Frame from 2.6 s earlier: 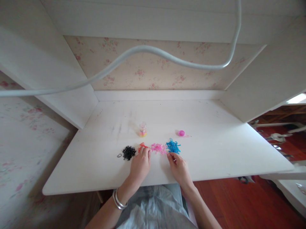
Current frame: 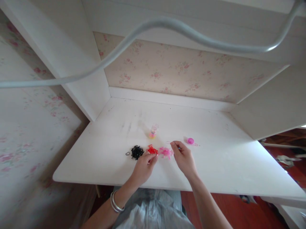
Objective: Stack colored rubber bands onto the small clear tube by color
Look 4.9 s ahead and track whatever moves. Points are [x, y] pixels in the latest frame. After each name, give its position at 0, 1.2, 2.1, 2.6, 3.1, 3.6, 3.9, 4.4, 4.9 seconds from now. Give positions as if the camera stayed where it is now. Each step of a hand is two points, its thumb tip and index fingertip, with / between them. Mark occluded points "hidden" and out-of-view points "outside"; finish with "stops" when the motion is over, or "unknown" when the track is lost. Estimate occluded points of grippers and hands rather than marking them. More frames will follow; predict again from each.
pink rubber band: [158, 155] [154, 129] hidden hidden hidden hidden hidden hidden hidden
pink rubber band: hidden hidden hidden [170, 156] [173, 146] [158, 127] hidden hidden hidden
pink rubber band: hidden hidden hidden hidden hidden hidden [163, 150] [157, 128] [156, 124]
left hand: [158, 156]/[160, 162] [153, 131]/[154, 131] [153, 130]/[154, 129] [161, 156]/[161, 155] [160, 154]/[162, 153] [162, 154]/[163, 152] [161, 152]/[163, 152] [155, 129]/[155, 127] [155, 127]/[156, 123]
right hand: [173, 143]/[170, 146] [168, 162]/[165, 159] [171, 157]/[168, 155] [172, 159]/[169, 159] [178, 148]/[174, 148] [163, 127]/[159, 128] [166, 128]/[161, 129] [172, 160]/[169, 156] [173, 159]/[169, 157]

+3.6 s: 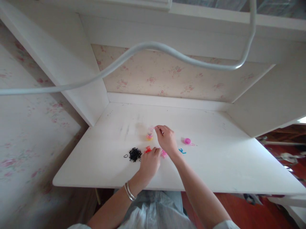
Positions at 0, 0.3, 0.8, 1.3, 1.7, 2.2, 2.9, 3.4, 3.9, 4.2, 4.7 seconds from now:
pink rubber band: hidden [159, 151] [152, 129] [152, 125] hidden hidden hidden hidden hidden hidden hidden
pink rubber band: hidden hidden hidden hidden [169, 155] [159, 131] [154, 126] hidden hidden hidden hidden
pink rubber band: hidden hidden hidden hidden hidden hidden hidden hidden hidden [164, 154] [153, 130]
left hand: [158, 154]/[160, 153] [157, 152]/[160, 152] [150, 130]/[150, 128] [150, 128]/[152, 124] [147, 142]/[148, 141] [150, 163]/[153, 164] [149, 164]/[152, 166] [158, 164]/[158, 166] [160, 158]/[162, 157] [160, 159]/[162, 158] [152, 135]/[151, 134]
right hand: [158, 127]/[155, 129] [160, 128]/[156, 129] [169, 160]/[166, 156] [170, 159]/[167, 157] [171, 157]/[168, 157] [162, 131]/[161, 134] [157, 124]/[156, 130] [170, 155]/[167, 158] [171, 158]/[167, 156] stops

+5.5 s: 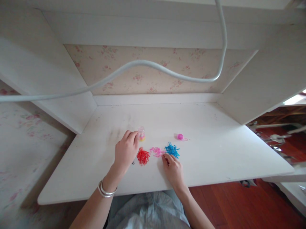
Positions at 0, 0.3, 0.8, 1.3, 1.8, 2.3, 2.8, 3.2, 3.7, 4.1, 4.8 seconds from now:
pink rubber band: hidden [163, 157] [154, 136] [139, 129] hidden hidden hidden hidden hidden hidden hidden
pink rubber band: hidden hidden hidden hidden [152, 150] [140, 133] [141, 128] [141, 127] hidden hidden hidden
pink rubber band: hidden hidden hidden hidden hidden hidden hidden hidden [163, 151] [162, 149] [148, 128]
left hand: [138, 136]/[139, 135] [147, 157]/[148, 156] [148, 154]/[149, 154] [146, 157]/[149, 156] [149, 152]/[152, 152] [138, 135]/[140, 134] [139, 129]/[141, 130] [138, 128]/[141, 129] [149, 165]/[153, 168] [147, 169]/[151, 171] [146, 169]/[150, 170]
right hand: [165, 156]/[162, 156] [166, 158]/[163, 159] [157, 136]/[155, 137] [142, 129]/[140, 129] [164, 148]/[162, 148] [165, 157]/[162, 157] [164, 156]/[163, 154] [165, 156]/[163, 153] [165, 155]/[162, 151] [165, 152]/[162, 151] [149, 129]/[150, 128]

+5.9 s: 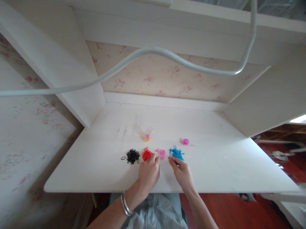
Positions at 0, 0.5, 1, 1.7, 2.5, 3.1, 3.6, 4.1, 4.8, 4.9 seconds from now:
pink rubber band: hidden [160, 154] [151, 134] [151, 128] hidden hidden hidden hidden hidden hidden
pink rubber band: hidden hidden hidden hidden [167, 144] [149, 128] hidden hidden hidden hidden
pink rubber band: hidden hidden hidden hidden hidden hidden [161, 157] [145, 130] [150, 127] hidden
left hand: [157, 162]/[159, 161] [156, 160]/[159, 158] [150, 137]/[150, 136] [148, 130]/[148, 130] [160, 165]/[164, 160] [160, 163]/[163, 157] [160, 164]/[162, 162] [143, 131]/[145, 130] [147, 129]/[149, 127] [146, 132]/[147, 130]
right hand: [170, 159]/[167, 158] [169, 161]/[165, 156] [168, 162]/[164, 159] [166, 163]/[163, 161] [170, 146]/[166, 146] [153, 130]/[150, 128] [157, 130]/[153, 129] [164, 162]/[163, 158] [169, 158]/[165, 157] [172, 157]/[168, 155]

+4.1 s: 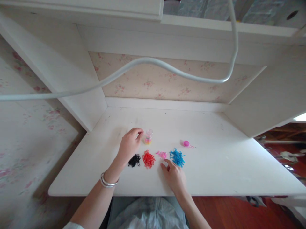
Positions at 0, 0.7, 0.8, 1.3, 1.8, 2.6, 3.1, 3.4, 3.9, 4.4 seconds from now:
pink rubber band: hidden hidden [170, 157] [168, 142] [149, 131] hidden hidden hidden hidden hidden
pink rubber band: hidden hidden hidden hidden hidden hidden hidden hidden [158, 158] [147, 147]
left hand: [142, 134]/[144, 133] [146, 132]/[148, 130] [145, 135]/[146, 133] [158, 162]/[158, 162] [157, 161]/[160, 159] [157, 160]/[159, 158] [158, 158]/[159, 158] [158, 158]/[158, 159] [157, 160]/[157, 161] [145, 148]/[147, 150]
right hand: [164, 164]/[164, 161] [169, 160]/[165, 160] [172, 159]/[168, 158] [171, 141]/[169, 142] [152, 130]/[150, 132] [161, 147]/[159, 146] [162, 145]/[161, 143] [163, 144]/[162, 145] [156, 131]/[154, 133] [154, 131]/[151, 133]

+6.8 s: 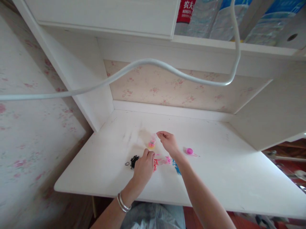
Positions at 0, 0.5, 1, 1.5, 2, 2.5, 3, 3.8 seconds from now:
pink rubber band: [154, 153] [150, 136] [153, 134] hidden hidden hidden hidden hidden
pink rubber band: hidden hidden hidden [168, 154] [167, 153] [157, 134] [153, 134] hidden
pink rubber band: hidden hidden hidden hidden hidden hidden [160, 163] [151, 137]
left hand: [152, 156]/[153, 156] [148, 137]/[149, 136] [152, 137]/[152, 136] [158, 162]/[158, 164] [158, 168]/[159, 168] [159, 165]/[163, 162] [158, 166]/[158, 166] [149, 139]/[151, 138]
right hand: [158, 133]/[156, 135] [164, 156]/[162, 156] [165, 162]/[164, 164] [172, 154]/[170, 154] [169, 153]/[169, 155] [162, 135]/[160, 136] [157, 134]/[155, 135] [167, 156]/[165, 157]

